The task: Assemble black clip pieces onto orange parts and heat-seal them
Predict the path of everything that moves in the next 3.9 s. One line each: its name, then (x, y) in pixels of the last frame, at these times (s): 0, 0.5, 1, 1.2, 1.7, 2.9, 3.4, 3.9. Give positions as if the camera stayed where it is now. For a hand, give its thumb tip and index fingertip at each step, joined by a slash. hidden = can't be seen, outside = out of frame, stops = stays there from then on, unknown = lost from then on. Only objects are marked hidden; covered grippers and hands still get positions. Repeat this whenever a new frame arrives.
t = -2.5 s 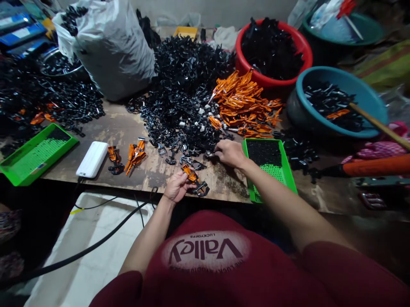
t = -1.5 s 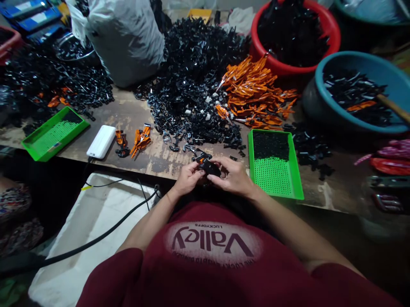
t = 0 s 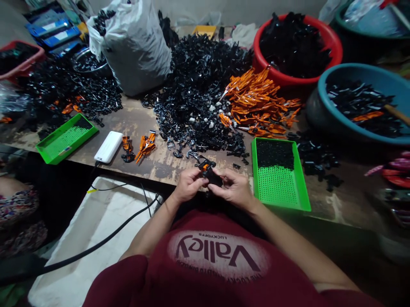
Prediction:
orange and black toy car body: (207, 169) (209, 169) (209, 169) (208, 170) (209, 169) (244, 185) stops
black plastic base plate: (215, 177) (217, 178) (218, 178) (217, 180) (213, 170) (245, 191) stops
orange electric hand tool: (397, 177) (397, 177) (397, 177) (397, 177) (397, 177) (397, 177) outside outside
left hand: (209, 178)/(210, 177) (215, 180)/(215, 173) (209, 178)/(212, 175) (210, 179)/(213, 175) (218, 169)/(212, 162) (259, 188)/(249, 182) (255, 187)/(246, 182) (256, 186)/(246, 181)
right hand: (211, 183)/(211, 173) (214, 182)/(213, 170) (216, 183)/(213, 173) (213, 186)/(212, 177) (217, 174)/(219, 172) outside (359, 178)/(374, 164) (335, 171)/(319, 160)

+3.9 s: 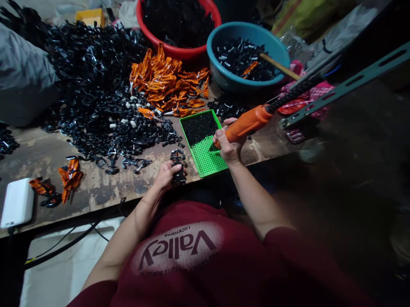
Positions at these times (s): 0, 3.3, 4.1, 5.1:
orange and black toy car body: (178, 167) (45, 191) stops
orange electric hand tool: (245, 125) (204, 120) stops
black and silver plastic frame: hidden hidden (94, 167) (123, 175)
small black and silver clip: hidden hidden (137, 156) (125, 169)
left hand: (185, 165)/(181, 163) (99, 143)/(101, 138) (101, 170)/(101, 162) (123, 164)/(126, 165)
right hand: (220, 126)/(217, 120) (199, 134)/(206, 119) (138, 150)/(138, 151) (131, 167)/(129, 167)

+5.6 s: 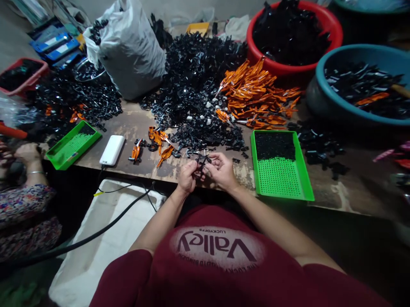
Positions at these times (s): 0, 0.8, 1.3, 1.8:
small black and silver clip: hidden (221, 147) (205, 154) (202, 154)
right hand: (205, 164)/(208, 159) (224, 145)/(220, 143) (213, 155)/(212, 157) (221, 166)/(214, 168)

